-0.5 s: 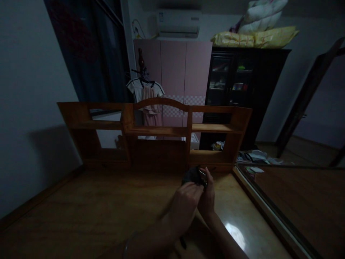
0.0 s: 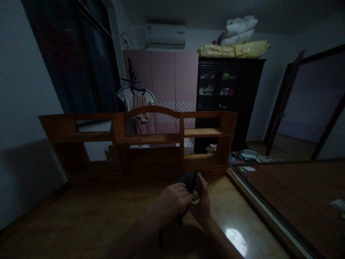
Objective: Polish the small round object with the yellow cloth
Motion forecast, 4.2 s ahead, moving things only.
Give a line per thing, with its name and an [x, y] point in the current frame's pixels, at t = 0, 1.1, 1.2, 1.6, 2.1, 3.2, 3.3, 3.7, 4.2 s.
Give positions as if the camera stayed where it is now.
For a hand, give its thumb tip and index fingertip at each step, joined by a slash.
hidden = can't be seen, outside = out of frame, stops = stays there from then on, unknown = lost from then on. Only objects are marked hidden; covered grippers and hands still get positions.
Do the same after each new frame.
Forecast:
small round glass dish: [197, 187] [190, 185] [191, 186] [192, 188] [188, 189] [190, 186] [190, 186] [190, 182] [190, 190]
yellow and dark gray cloth: [184, 191] [181, 197] [181, 196] [180, 210] [182, 219] [178, 197] [179, 197] [185, 213] [179, 216]
left hand: [190, 201]/[193, 203] [198, 200]/[197, 202] [199, 203]/[198, 199] [198, 194]/[198, 184] [181, 180]/[189, 180] [200, 199]/[198, 204] [200, 199]/[199, 206] [191, 184]/[196, 189] [191, 188]/[191, 196]
right hand: [189, 195]/[201, 177] [193, 192]/[195, 180] [192, 193]/[196, 179] [191, 192]/[194, 178] [191, 192]/[190, 179] [191, 194]/[195, 181] [194, 193]/[196, 180] [194, 192]/[194, 179] [189, 195]/[192, 175]

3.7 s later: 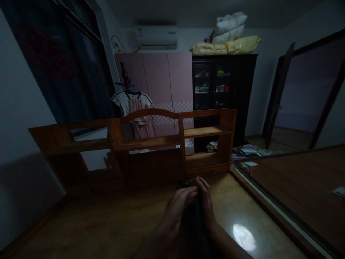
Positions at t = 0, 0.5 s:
small round glass dish: [195, 185] [195, 192]
yellow and dark gray cloth: [193, 219] [187, 222]
left hand: [196, 188]/[202, 191] [196, 191]/[196, 199]

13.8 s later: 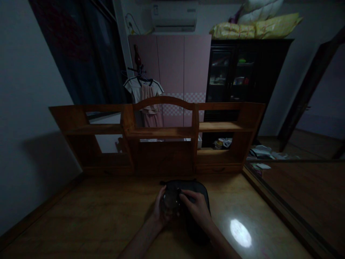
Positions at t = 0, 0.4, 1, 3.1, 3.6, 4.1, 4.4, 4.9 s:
small round glass dish: [171, 200] [173, 204] [167, 193] [170, 198] [171, 196] [170, 197] stops
left hand: [168, 188]/[176, 191] [173, 188]/[179, 193] [161, 183]/[173, 181] [169, 187]/[175, 187] [169, 188]/[175, 188] [173, 191]/[177, 188] [171, 191]/[174, 188] [170, 190]/[173, 187]
right hand: [182, 195]/[179, 189] [180, 199]/[177, 191] [196, 184]/[192, 181] [181, 201]/[177, 190] [178, 205]/[170, 196] [179, 201]/[173, 188] [178, 206]/[169, 192] [180, 206]/[176, 190]

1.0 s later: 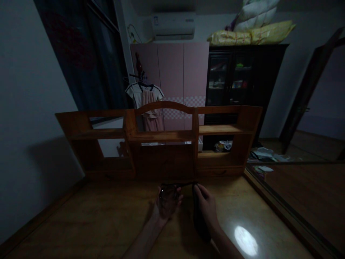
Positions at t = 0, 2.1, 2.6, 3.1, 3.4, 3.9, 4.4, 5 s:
small round glass dish: [169, 197] [172, 201] [172, 199] [171, 201] [171, 201] [171, 203] [169, 202] [169, 206]
yellow and dark gray cloth: [201, 213] [196, 211] [197, 210] [198, 208] [198, 208] [195, 208] [193, 208] [194, 220]
left hand: [162, 187]/[174, 185] [170, 191]/[176, 191] [170, 191]/[176, 191] [174, 195]/[179, 191] [172, 195]/[175, 191] [172, 193]/[174, 190] [170, 194]/[173, 192] [170, 196]/[174, 196]
right hand: [196, 187]/[193, 184] [182, 204]/[178, 193] [179, 209]/[172, 199] [180, 205]/[175, 192] [179, 209]/[170, 195] [181, 210]/[177, 193] [179, 211]/[176, 194] [180, 216]/[178, 197]

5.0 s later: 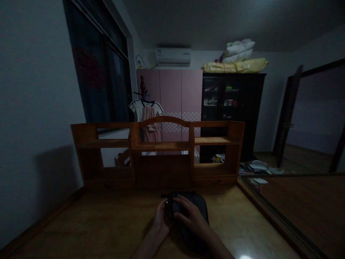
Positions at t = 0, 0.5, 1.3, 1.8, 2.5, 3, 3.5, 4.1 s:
small round glass dish: [169, 210] [173, 209] [171, 206] [171, 204] [174, 206] stops
yellow and dark gray cloth: [191, 219] [194, 222] [194, 205] [193, 204] [193, 214] [193, 213] [196, 214] [195, 218]
left hand: [170, 201]/[173, 200] [171, 201]/[175, 202] [167, 200]/[168, 194] [169, 198]/[172, 194] [173, 199]/[177, 199] stops
right hand: [178, 216]/[177, 199] [180, 217]/[178, 204] [180, 218]/[178, 196] [180, 210]/[177, 194] [183, 203]/[181, 193] [182, 203]/[180, 193] [184, 198]/[182, 198] [185, 202]/[183, 196]

